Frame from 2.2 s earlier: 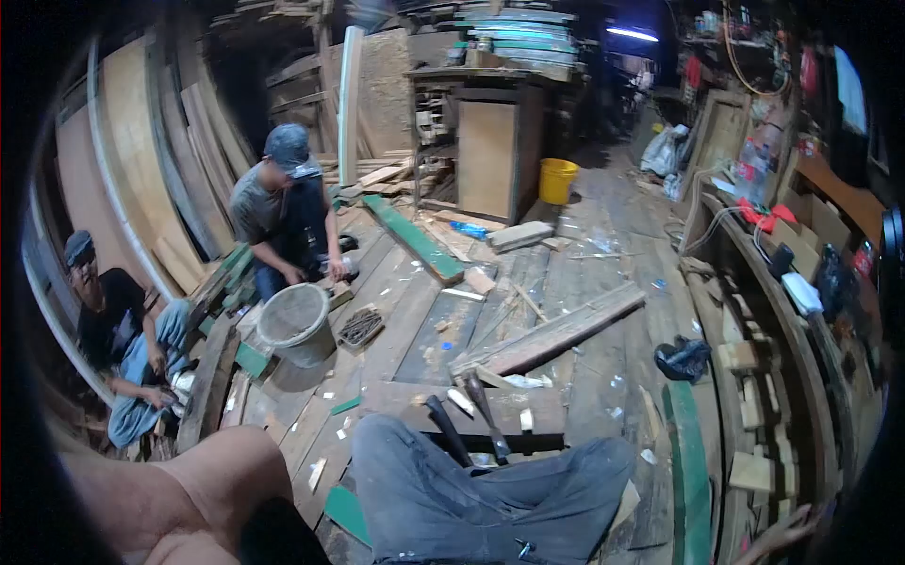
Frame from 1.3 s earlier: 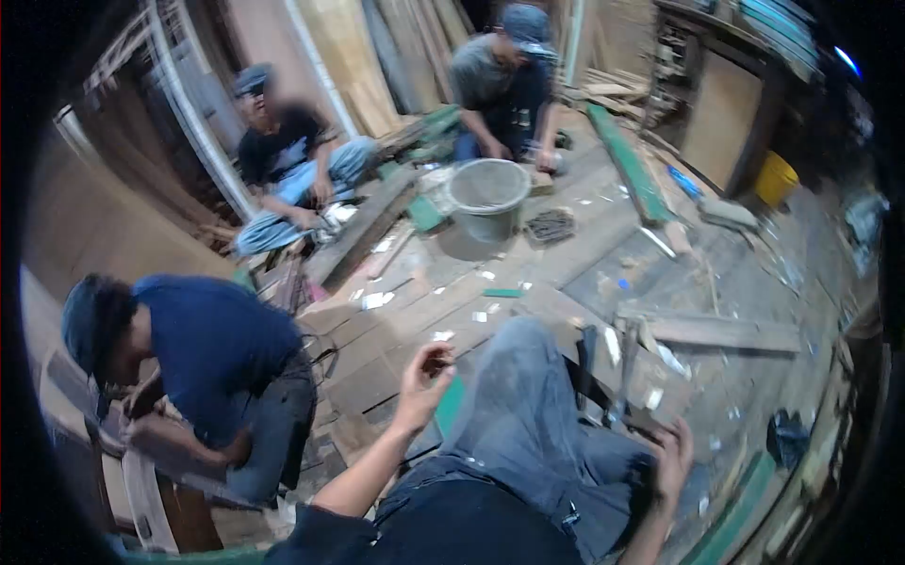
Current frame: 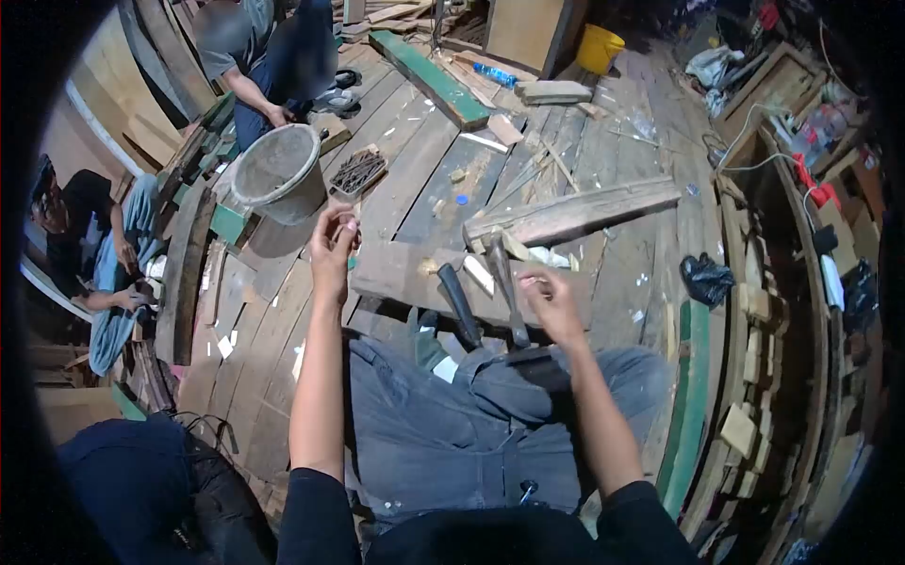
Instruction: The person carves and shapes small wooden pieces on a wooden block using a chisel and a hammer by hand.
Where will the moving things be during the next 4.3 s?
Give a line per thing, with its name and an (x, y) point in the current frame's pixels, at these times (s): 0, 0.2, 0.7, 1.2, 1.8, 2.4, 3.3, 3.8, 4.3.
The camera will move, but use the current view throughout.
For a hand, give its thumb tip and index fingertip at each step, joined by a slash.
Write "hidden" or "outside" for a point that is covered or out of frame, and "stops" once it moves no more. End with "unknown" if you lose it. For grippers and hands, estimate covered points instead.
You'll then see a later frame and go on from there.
wooden-handled chisel: (505, 282) (505, 282) (505, 282) (505, 282) (505, 282) (505, 268) (587, 348) (521, 275) (544, 288)
small pale wooden piece: (479, 274) (476, 272) (456, 267) (429, 309) (397, 268) (409, 281) (414, 284) stops
left hand: (355, 223)/(351, 208) (361, 247)/(361, 238) (429, 288)/(424, 251) (425, 298)/(421, 294) (408, 279)/(406, 257) (411, 296)/(414, 271) (415, 295)/(411, 275) (413, 289)/(411, 272) (417, 288)/(415, 264)
right hand: (524, 287)/(523, 280) (484, 294)/(492, 272) (470, 280)/(470, 265) (438, 323)/(432, 308) (467, 303)/(479, 275) (497, 281)/(512, 256) (677, 329)/(646, 314) (499, 278)/(510, 271) (528, 278)/(524, 295)

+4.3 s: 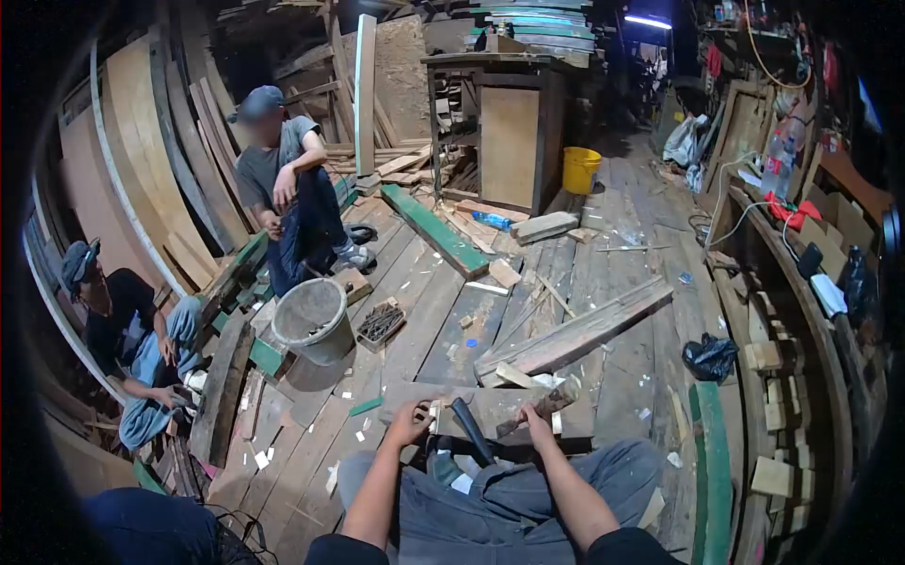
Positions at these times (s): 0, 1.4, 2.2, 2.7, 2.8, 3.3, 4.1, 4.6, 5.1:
wooden-handled chisel: (540, 408) (514, 422) (523, 429) (523, 421) (524, 410) (570, 414) (510, 441) (500, 422) (544, 411)
left hand: (432, 419)/(429, 401) (424, 415)/(421, 402) (313, 428)/(278, 413) (356, 428)/(317, 425) (373, 413)/(327, 411) (422, 436)/(416, 442) (454, 415)/(459, 418) stops
right hand: (524, 403)/(523, 416) (505, 408)/(500, 424) (505, 413)/(502, 427) (511, 404)/(507, 421) (508, 398)/(504, 413) (554, 403)/(562, 420) (496, 421)/(510, 441) (480, 418)/(489, 437) (522, 417)/(523, 438)

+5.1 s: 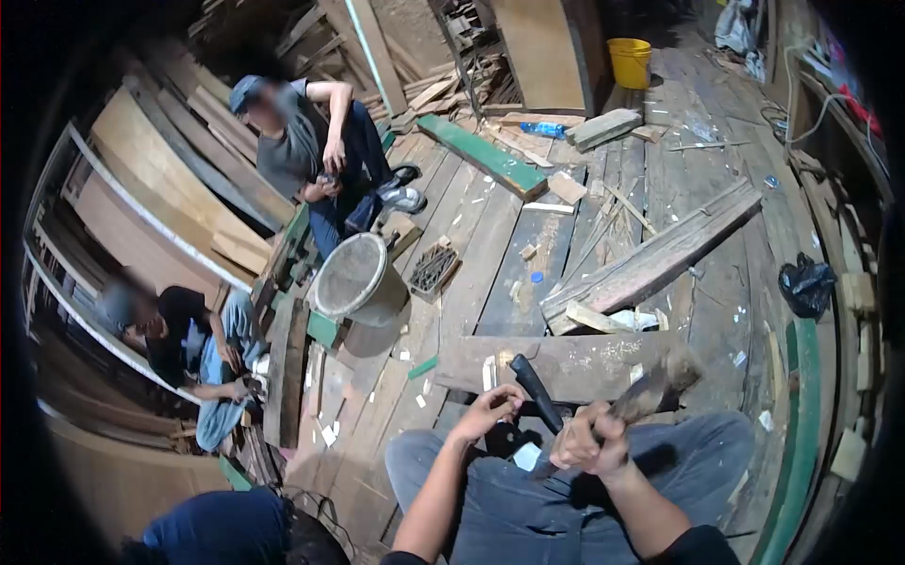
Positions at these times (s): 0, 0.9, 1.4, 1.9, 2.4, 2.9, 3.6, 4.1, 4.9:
wooden-handled chisel: (622, 412) (532, 422) (551, 417) (573, 405) (616, 378) (615, 371) (625, 383) (629, 375) (618, 387)
black-handled claw hammer: (539, 395) (539, 395) (539, 395) (539, 395) (539, 395) (537, 394) (537, 397) (448, 442) (438, 532)
left hand: (519, 400)/(521, 400) (497, 390)/(504, 377) (467, 385)/(470, 378) (458, 379)/(455, 368) (517, 406)/(534, 388) (533, 410)/(545, 402) (548, 425)/(542, 422) (415, 465)/(417, 455) (419, 548)/(411, 541)
right hand: (588, 432)/(590, 450) (523, 435)/(528, 423) (526, 419)/(539, 414) (561, 400)/(569, 393) (606, 368)/(614, 362) (597, 367)/(608, 363) (618, 372)/(628, 368) (620, 366)/(629, 360) (611, 375)/(615, 376)

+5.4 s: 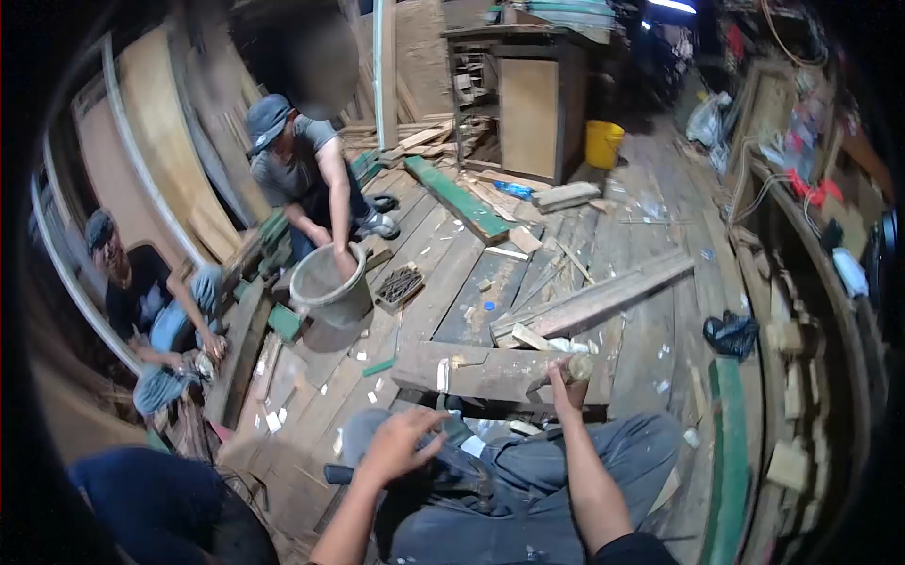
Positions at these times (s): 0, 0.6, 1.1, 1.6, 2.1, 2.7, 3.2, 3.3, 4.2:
wooden-handled chisel: (560, 374) (562, 369) (563, 378) (572, 375) (557, 377) (562, 385) (550, 388) (536, 401) (563, 366)
black-handled claw hammer: (417, 487) (441, 481) stops
small pale wooden piece: (444, 374) (444, 374) (444, 374) (444, 374) (444, 374) (444, 374) (444, 374) (444, 374) (459, 364)
left hand: (442, 443)/(444, 424) (292, 365)/(228, 329) (384, 407)/(388, 396) (383, 382)/(381, 340) (417, 400)/(426, 387) (424, 407)/(432, 402) (426, 388)/(432, 375) (432, 372)/(430, 363) (460, 367)/(457, 346)
right hand: (552, 364)/(557, 370) (548, 364)/(552, 365) (549, 364)/(554, 367) (575, 359)/(571, 369) (549, 368)/(549, 374) (550, 373)/(550, 370) (527, 356)/(522, 354) (513, 371)/(510, 367) (540, 350)/(541, 360)

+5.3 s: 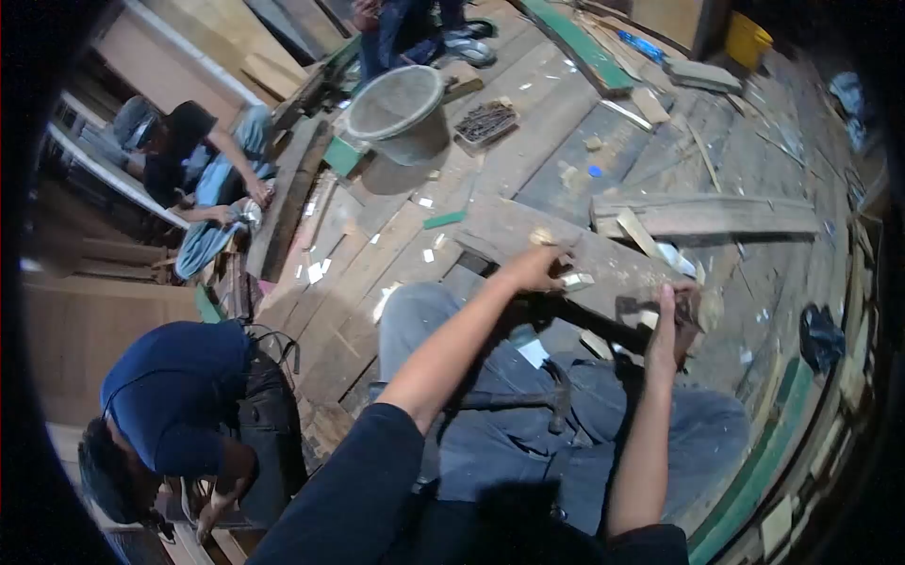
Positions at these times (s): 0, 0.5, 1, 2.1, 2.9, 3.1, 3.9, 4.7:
wooden-handled chisel: (670, 307) (679, 302) (683, 307) (623, 244) (635, 238) (634, 235) (623, 230) (599, 227)
black-handled claw hammer: (488, 401) (488, 401) (488, 401) (488, 401) (488, 401) (488, 401) (488, 401) (525, 468)
left hand: (562, 285)/(571, 255) (561, 286)/(570, 270) (569, 279)/(570, 260) (563, 286)/(574, 265) (563, 285)/(575, 263) (587, 262)/(594, 213) (639, 252)/(645, 237) (622, 238)/(618, 224)
right hand: (663, 289)/(675, 285) (678, 290)/(697, 280) (676, 293)/(695, 283) (620, 214)/(637, 213) (645, 198)/(659, 195) (637, 194)/(657, 190) (596, 330)/(603, 323) (533, 490)/(515, 485)

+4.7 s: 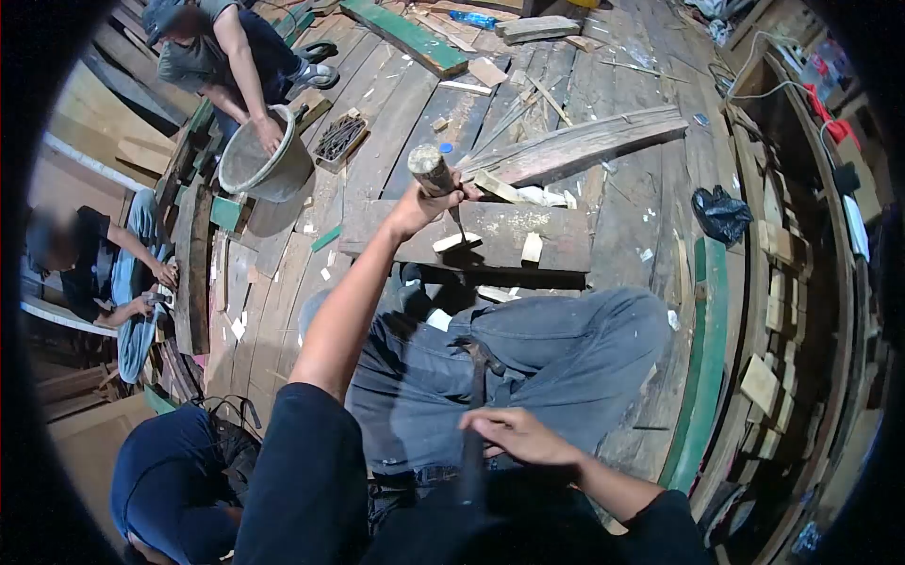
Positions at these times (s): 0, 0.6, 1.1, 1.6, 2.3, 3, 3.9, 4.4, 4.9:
black-handled claw hammer: (475, 417) (523, 419) (586, 324) (659, 286) (564, 199) (586, 246) (578, 246) (577, 250) outside
right hand: (475, 421)/(463, 426) (523, 425)/(516, 407) (566, 363)/(568, 345) (579, 328)/(600, 303) (527, 242)/(534, 262) (550, 281)/(549, 294) (540, 286)/(540, 300) (539, 286)/(538, 299) (580, 3)/(585, 68)

